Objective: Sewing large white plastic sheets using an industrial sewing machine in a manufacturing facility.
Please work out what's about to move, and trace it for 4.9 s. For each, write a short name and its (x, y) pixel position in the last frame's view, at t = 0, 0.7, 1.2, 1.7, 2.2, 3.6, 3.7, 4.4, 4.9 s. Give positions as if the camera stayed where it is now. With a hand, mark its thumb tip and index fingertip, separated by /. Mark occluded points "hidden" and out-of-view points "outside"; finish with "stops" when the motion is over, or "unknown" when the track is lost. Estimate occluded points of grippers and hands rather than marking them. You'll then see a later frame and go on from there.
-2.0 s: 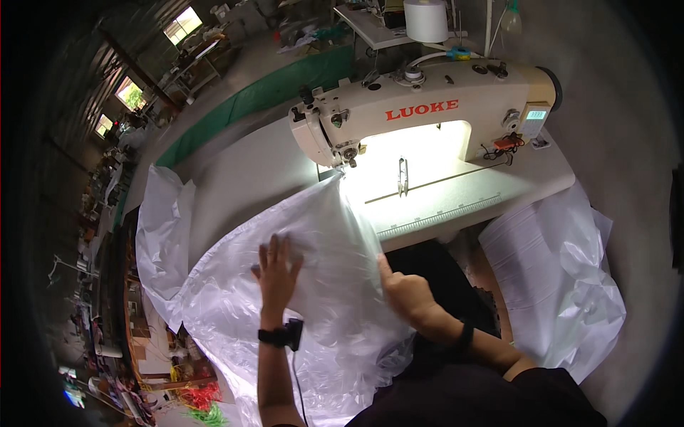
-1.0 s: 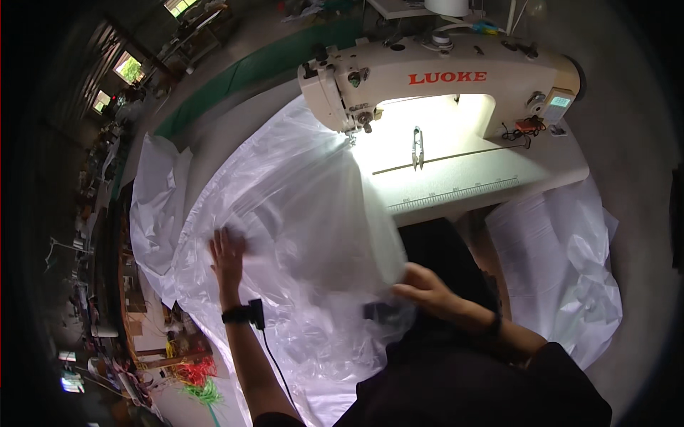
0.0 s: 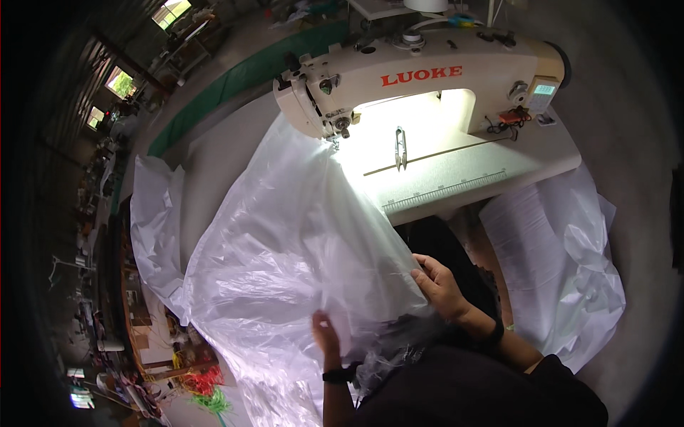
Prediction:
large translucent white plastic sheet: (297, 254) (300, 250) (291, 253) (287, 238) (287, 247) (300, 242) (298, 245) (307, 250) (302, 255)
left hand: (324, 316)/(325, 315) (294, 326)/(289, 324) (254, 313)/(259, 320) (249, 270)/(253, 277) (240, 281)/(205, 291) (269, 310)/(267, 307) (262, 318)/(260, 312) (248, 320)/(241, 321) (258, 328)/(247, 326)
right hand: (416, 271)/(408, 258) (408, 263)/(407, 242) (379, 257)/(374, 234) (354, 190)/(354, 178) (376, 252)/(370, 240) (440, 305)/(434, 295) (447, 295)/(443, 287) (445, 304)/(441, 302) (400, 256)/(410, 245)

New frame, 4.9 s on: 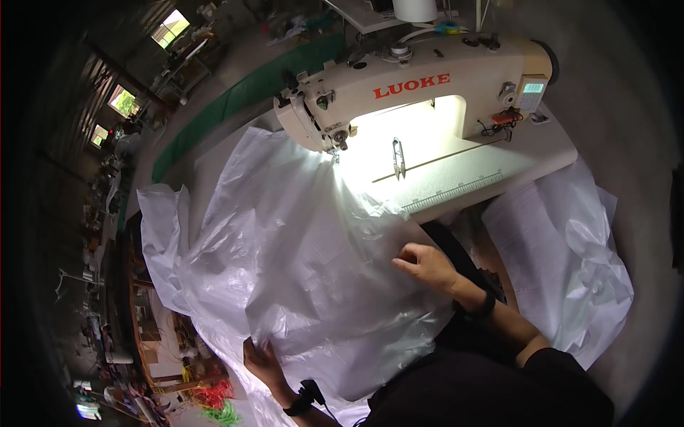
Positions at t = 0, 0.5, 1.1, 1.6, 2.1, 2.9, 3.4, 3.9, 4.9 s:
large translucent white plastic sheet: (305, 267) (307, 267) (305, 268) (304, 271) (285, 253) (285, 246) (287, 259) (282, 252) (278, 244)
left hand: (265, 340)/(254, 339) (278, 344)/(268, 343) (281, 355)/(274, 358) (227, 358)/(221, 361) (189, 291)/(187, 296) (329, 292)/(302, 257) (424, 314)/(424, 308) (255, 358)/(251, 335) (263, 328)/(240, 325)
right hand: (399, 263)/(408, 252) (404, 254)/(405, 255) (428, 259)/(436, 250) (409, 263)/(398, 241) (363, 235)/(354, 214) (400, 277)/(402, 267) (406, 278)/(408, 256) (406, 283)/(395, 250) (391, 250)/(382, 225)

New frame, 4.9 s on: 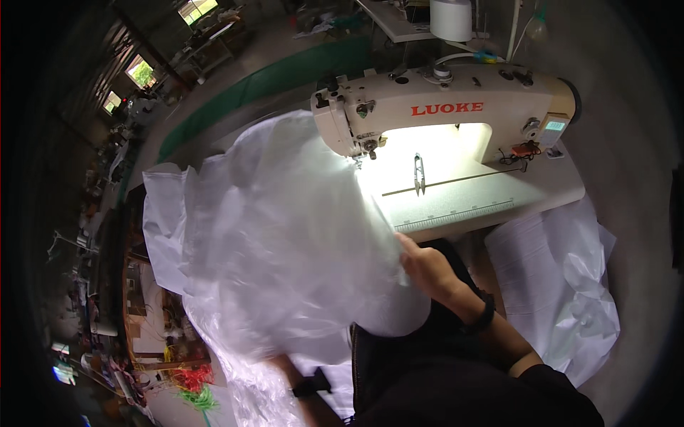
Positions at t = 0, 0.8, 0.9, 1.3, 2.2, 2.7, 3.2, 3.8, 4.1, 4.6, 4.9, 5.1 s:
large translucent white plastic sheet: (294, 237) (277, 219) (274, 222) (287, 225) (271, 200) (261, 207) (256, 206) (259, 200) (255, 204) stops
left hand: (263, 318)/(240, 312) (245, 287)/(240, 279) (296, 279)/(293, 270) (404, 288)/(401, 289) (242, 228)/(246, 223) (337, 245)/(336, 221) (358, 215)/(360, 195) (362, 191)/(355, 186) (365, 190)/(360, 189) (371, 193)/(370, 191) (369, 192)/(367, 188) (373, 206)/(373, 196)
right hand: (405, 260)/(400, 234) (387, 253)/(390, 227) (389, 258)/(392, 232) (405, 258)/(403, 245) (381, 218)/(377, 200) (379, 202)/(381, 200) (374, 203)/(376, 194) (369, 197)/(379, 188) (376, 194)/(382, 192) (380, 191)/(383, 193) (379, 192)/(382, 193) (383, 197)/(383, 197)

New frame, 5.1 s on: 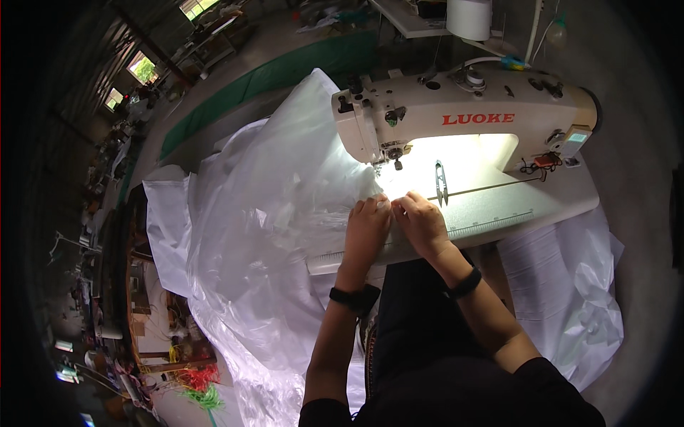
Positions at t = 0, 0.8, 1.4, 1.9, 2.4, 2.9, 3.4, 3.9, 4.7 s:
large translucent white plastic sheet: (267, 219) (264, 214) (264, 212) (262, 210) (262, 207) (260, 207) (256, 210) (259, 210) (261, 254)
left hand: (387, 217)/(388, 207) (374, 209)/(380, 200) (368, 207)/(378, 195) (379, 192)/(370, 192) (370, 203)/(376, 194) (361, 201)/(372, 183) (357, 198)/(370, 178) (357, 198)/(370, 177) (468, 303)/(471, 265)
right hand: (399, 208)/(398, 208) (397, 209)/(390, 196) (393, 203)/(390, 198) (390, 191)/(390, 189) (395, 200)/(391, 196) (392, 190)/(386, 187) (392, 188)/(382, 181) (391, 185)/(381, 178) (427, 165)/(401, 157)

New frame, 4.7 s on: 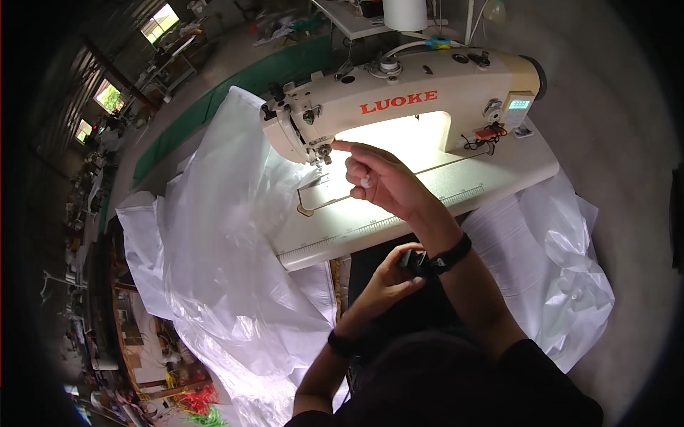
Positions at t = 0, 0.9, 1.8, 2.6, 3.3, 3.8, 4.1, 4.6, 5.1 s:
large translucent white plastic sheet: (227, 226) (227, 226) (227, 226) (233, 257) (271, 291) (271, 281) (274, 283) (285, 292) (282, 281)
left hand: (423, 283)/(422, 246) (264, 209)/(261, 204) (232, 312)/(195, 286) (220, 286)/(207, 279) (248, 256)/(230, 239) (358, 304)/(349, 290) (397, 323)/(393, 324) (296, 252)/(277, 231) (335, 297)/(328, 291)
right hand: (355, 154)/(331, 151) (330, 265)/(322, 233) (324, 304)/(322, 292) (364, 349)/(357, 349) (412, 333)/(405, 312) (392, 321)/(390, 320) (371, 283)/(375, 254) (389, 284)/(386, 258) (390, 280)/(388, 258)

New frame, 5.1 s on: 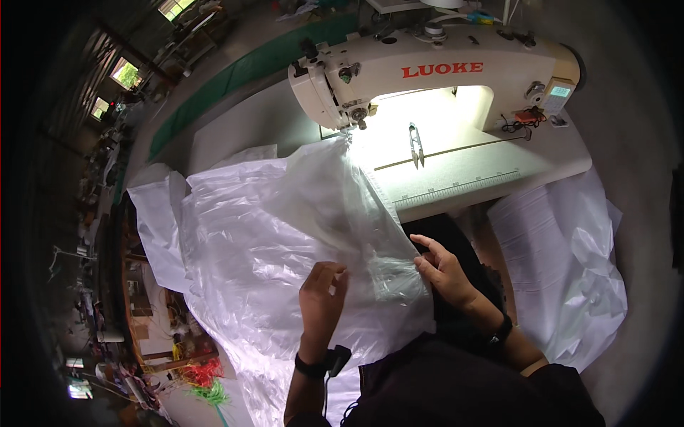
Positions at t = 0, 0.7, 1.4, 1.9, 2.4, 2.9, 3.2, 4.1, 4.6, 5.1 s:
large translucent white plastic sheet: (299, 256) (295, 260) (295, 261) (295, 260) (293, 260) (301, 236) (299, 221) (292, 238) (287, 240) (282, 237)
left hand: (355, 277)/(348, 270) (376, 298)/(375, 295) (379, 204)/(370, 183) (376, 211)/(373, 189) (366, 242)/(375, 219) (319, 185)/(311, 160) (304, 175)/(293, 153) (353, 298)/(338, 286) (409, 319)/(405, 321) (353, 191)/(353, 169)
right hand: (416, 262)/(414, 238) (415, 275)/(409, 272) (410, 256)/(406, 226) (408, 247)/(400, 221) (411, 250)/(398, 224) (374, 206)/(369, 185) (381, 213)/(394, 175) (411, 313)/(406, 305) (402, 290)/(402, 256) (414, 289)/(406, 253)

